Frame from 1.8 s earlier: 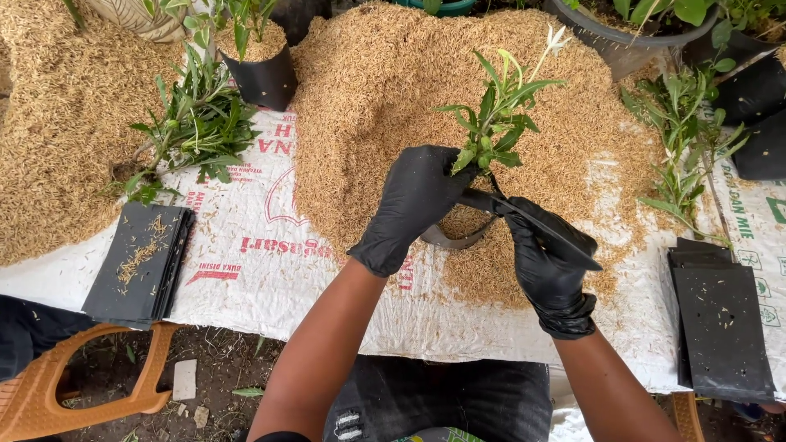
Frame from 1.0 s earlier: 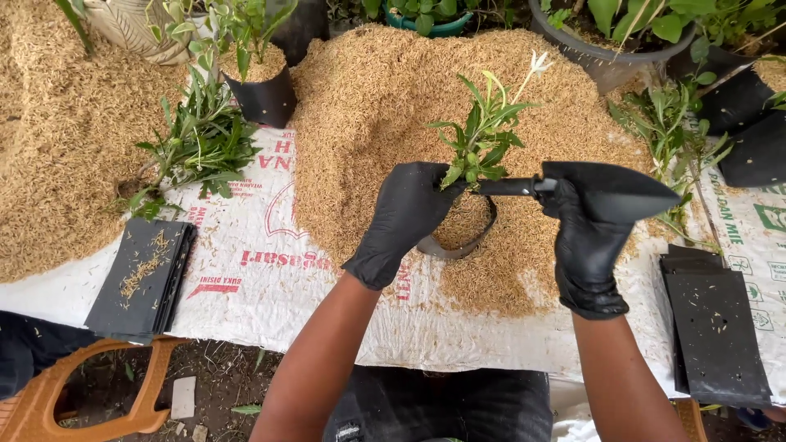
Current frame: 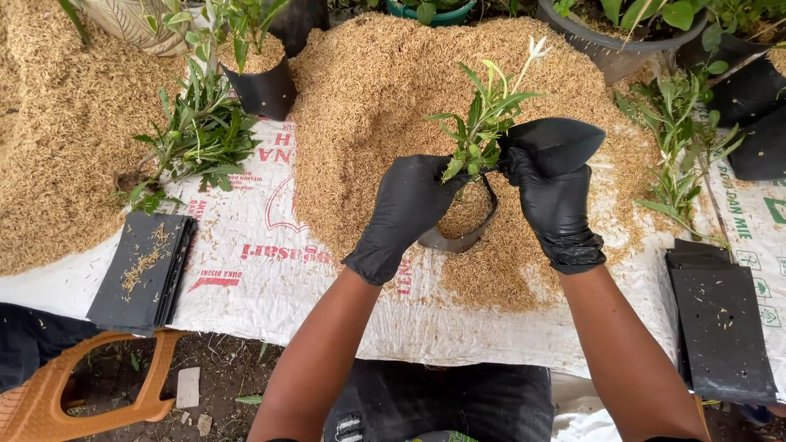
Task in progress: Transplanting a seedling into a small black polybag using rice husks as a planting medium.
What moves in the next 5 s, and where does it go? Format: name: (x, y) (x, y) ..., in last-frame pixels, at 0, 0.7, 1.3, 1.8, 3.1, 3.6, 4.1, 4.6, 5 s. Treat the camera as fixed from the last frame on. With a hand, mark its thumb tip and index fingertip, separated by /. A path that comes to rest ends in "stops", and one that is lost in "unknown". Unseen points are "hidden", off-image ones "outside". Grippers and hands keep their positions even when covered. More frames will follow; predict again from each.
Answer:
small black hand trowel: (538, 150) (548, 147) (554, 156) (533, 155) (541, 189) (496, 213) (507, 220) (499, 224) (519, 221)
right hand: (514, 156)/(513, 144) (502, 145)/(518, 142) (525, 152)/(531, 148) (514, 160)/(509, 144) (511, 186)/(526, 178) (472, 209)/(472, 196) (482, 217)/(483, 205) (484, 223)/(486, 213) (491, 221)/(493, 209)

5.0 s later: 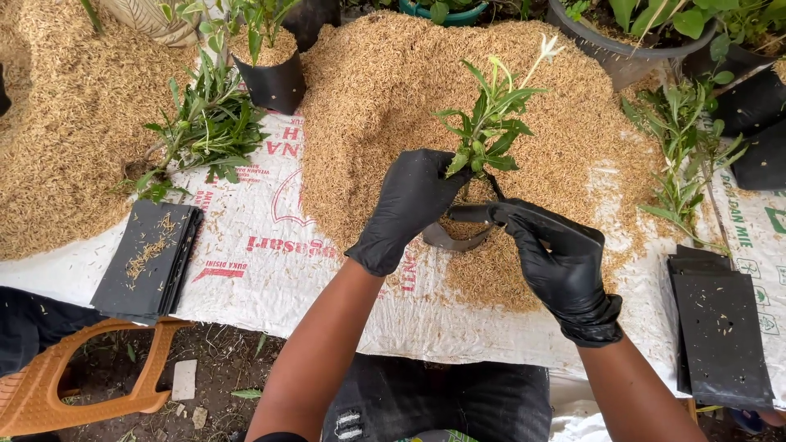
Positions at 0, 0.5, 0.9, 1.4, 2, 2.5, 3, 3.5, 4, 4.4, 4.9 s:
small black hand trowel: (528, 219) (528, 218) (543, 200) (566, 178) (560, 135) (547, 113) (550, 115) (651, 112) (627, 204) (645, 257) (652, 259)
right hand: (500, 218)/(502, 207) (506, 217)/(499, 210) (516, 201)/(517, 191) (537, 167)/(536, 168) (531, 137)/(532, 136) (511, 125)/(511, 127) (516, 122)/(520, 116) (636, 112)/(644, 107) (619, 210)/(611, 207) (642, 256)/(642, 260) (664, 290)/(664, 273)

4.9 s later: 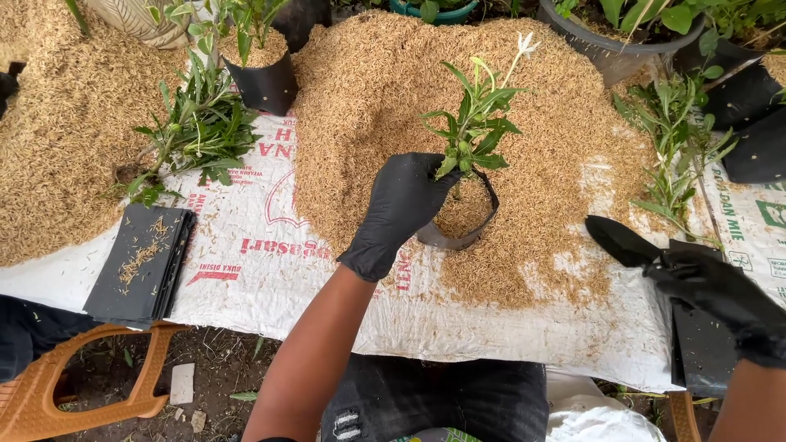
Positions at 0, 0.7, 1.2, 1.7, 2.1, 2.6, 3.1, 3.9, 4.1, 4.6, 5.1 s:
small black hand trowel: (645, 255) (543, 300) (628, 289) (583, 271) (604, 270) (567, 226) (574, 213) (635, 237) (647, 262) (570, 244) (595, 228)
right hand: (657, 286)/(658, 269) (578, 310)/(574, 300) (702, 317)/(717, 302) (633, 293)/(637, 288) (659, 296)/(659, 290) (631, 248)/(632, 234) (624, 220)/(639, 207) (707, 255)/(716, 247) (717, 282)/(718, 269) (620, 258)/(623, 249) (651, 242)/(646, 236)

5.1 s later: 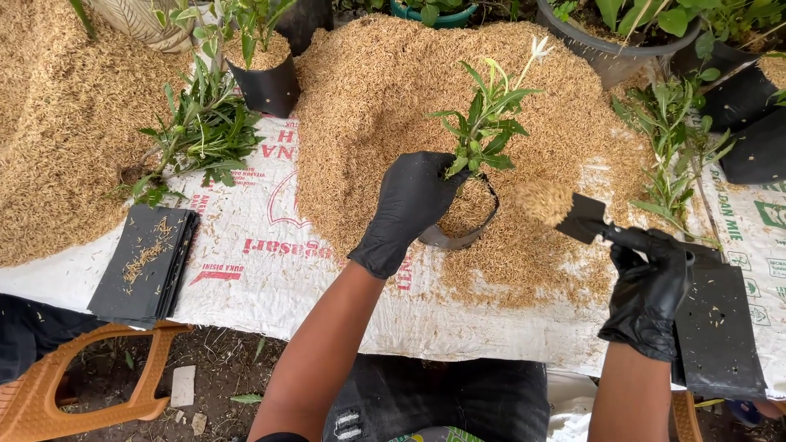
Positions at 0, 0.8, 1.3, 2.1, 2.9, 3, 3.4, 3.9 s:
small black hand trowel: (597, 225) (540, 196) (549, 210) (613, 294) (584, 256) (574, 243) (559, 224) (546, 236)
right hand: (653, 238)/(648, 232) (589, 212)/(598, 197) (606, 227)/(610, 218) (671, 312)/(676, 301) (642, 278)/(642, 265) (639, 263)/(639, 249) (614, 210)/(617, 208) (613, 236)/(611, 226)

